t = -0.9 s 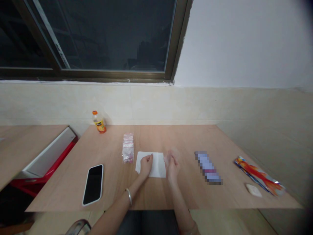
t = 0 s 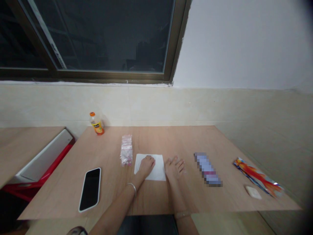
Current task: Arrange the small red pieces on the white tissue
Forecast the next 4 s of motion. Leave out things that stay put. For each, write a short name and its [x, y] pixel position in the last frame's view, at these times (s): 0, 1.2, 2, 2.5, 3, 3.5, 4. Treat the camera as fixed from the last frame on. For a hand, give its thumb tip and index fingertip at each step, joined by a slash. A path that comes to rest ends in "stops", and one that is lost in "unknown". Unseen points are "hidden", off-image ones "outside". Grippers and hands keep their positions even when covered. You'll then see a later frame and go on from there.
small clear zip bag: [177, 164] [177, 171] stops
small clear zip bag: hidden [126, 158] [140, 176] [141, 177] [141, 175] [146, 175] [152, 171]
left hand: [156, 162]/[153, 164] [127, 157]/[124, 155] [137, 175]/[141, 167] [143, 178]/[145, 174] [139, 169]/[141, 169] [143, 174]/[148, 174] [147, 178]/[154, 174]
right hand: [171, 160]/[178, 157] [162, 164]/[164, 158] [141, 171]/[139, 175] [143, 169]/[143, 176] [139, 174]/[140, 180] [144, 174]/[144, 173] [158, 161]/[149, 164]

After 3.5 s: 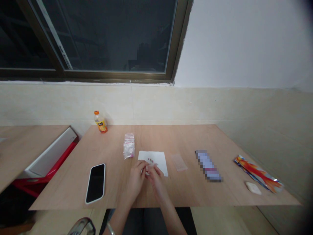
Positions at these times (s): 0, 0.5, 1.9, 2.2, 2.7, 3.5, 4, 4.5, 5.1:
small clear zip bag: [149, 169] [155, 165] [157, 161] [158, 161] [158, 159] [159, 162] [160, 162] [168, 159] [164, 159]
left hand: [146, 168]/[152, 168] [150, 172]/[157, 168] [155, 157]/[157, 158] [157, 159]/[156, 159] [153, 159]/[153, 157] [158, 158]/[155, 158] [158, 159]/[156, 157] [155, 157]/[155, 166] [159, 157]/[159, 158]
right hand: [148, 167]/[148, 167] [160, 156]/[152, 159] [148, 160]/[159, 147] [150, 158]/[158, 145] [153, 155]/[155, 145] [163, 151]/[163, 144] [164, 151]/[164, 146] [172, 150]/[172, 145] [161, 153]/[167, 145]

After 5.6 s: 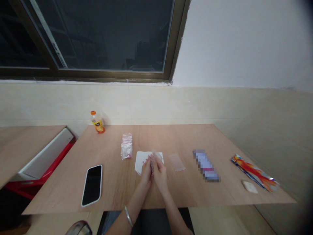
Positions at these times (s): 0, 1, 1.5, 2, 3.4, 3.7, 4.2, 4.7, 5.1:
small clear zip bag: [153, 161] [175, 159] [176, 160] [176, 161] [176, 167] stops
small clear zip bag: hidden hidden hidden hidden hidden [136, 165] [146, 186] [150, 191] [148, 188]
left hand: [151, 157]/[153, 159] [155, 163]/[155, 166] stops
right hand: [153, 159]/[151, 154] [175, 160]/[179, 154] [171, 154]/[178, 150] [169, 158]/[173, 151] [174, 159]/[176, 153] [160, 171]/[156, 174] [149, 188]/[146, 189] [151, 188]/[149, 194] [147, 185]/[146, 190]

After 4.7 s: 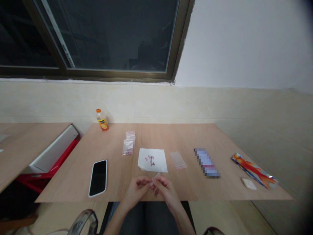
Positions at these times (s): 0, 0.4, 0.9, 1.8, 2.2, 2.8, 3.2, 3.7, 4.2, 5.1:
small clear zip bag: [154, 183] [152, 180] [151, 180] [158, 172] [158, 171] [175, 167] [179, 156] [179, 157] stops
bunch of small red pieces: hidden hidden hidden hidden hidden [148, 183] [145, 168] [142, 154] [142, 155] hidden
left hand: [153, 183]/[154, 187] [150, 176]/[152, 181] [149, 173]/[148, 175] [153, 185]/[159, 184] [151, 163]/[159, 165] [150, 166]/[148, 177] [137, 148]/[138, 156] [144, 148]/[145, 156] [143, 150]/[145, 157] [144, 150]/[143, 143]
right hand: [154, 180]/[153, 185] [151, 177]/[150, 183] [150, 178]/[150, 187] [161, 164]/[158, 160] [149, 166]/[171, 157] [163, 160]/[188, 157] [176, 152]/[186, 148] [173, 154]/[178, 148] unknown

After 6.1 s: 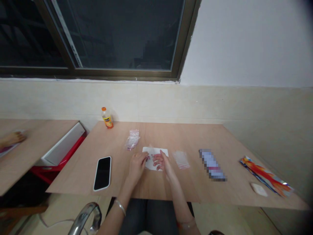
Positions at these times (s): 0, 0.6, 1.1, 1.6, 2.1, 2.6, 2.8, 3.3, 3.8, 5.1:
small clear zip bag: [151, 153] [162, 165] [167, 171] [166, 166] [167, 163] [165, 163] [164, 164] [162, 163] [165, 160] [169, 155]
left hand: [145, 158]/[149, 155] [152, 171]/[162, 172] [158, 175]/[165, 179] [164, 175]/[165, 179] [159, 164]/[165, 163] [165, 159]/[166, 163] [160, 158]/[162, 162] [158, 156]/[159, 157] [158, 158]/[165, 154] unknown
right hand: [161, 151]/[155, 156] [166, 157]/[162, 164] [164, 163]/[166, 170] [168, 167]/[169, 173] [167, 163]/[166, 166] [166, 158]/[164, 163] [163, 158]/[163, 163] [161, 157]/[162, 164] [163, 156]/[163, 158] [162, 151]/[176, 143]

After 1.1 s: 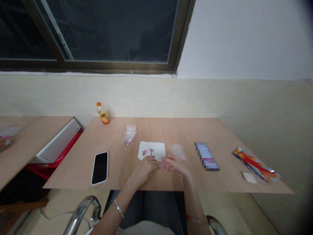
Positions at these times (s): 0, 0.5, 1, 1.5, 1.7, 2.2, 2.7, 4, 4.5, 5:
small clear zip bag: [163, 164] [162, 159] [163, 156] [161, 156] [160, 157] [158, 157] [161, 154] [165, 149] [173, 149] [177, 149]
left hand: [155, 168]/[162, 171] [160, 168]/[161, 171] [156, 157]/[161, 156] [161, 152]/[162, 156] [157, 151]/[159, 155] [155, 150]/[156, 151] [155, 152]/[161, 148] unknown
right hand: [161, 156]/[162, 163] [164, 160]/[165, 166] [163, 156]/[162, 160] [162, 152]/[160, 157] [159, 151]/[159, 156] [158, 151]/[158, 157] [160, 150]/[160, 152] [158, 145]/[172, 137] unknown

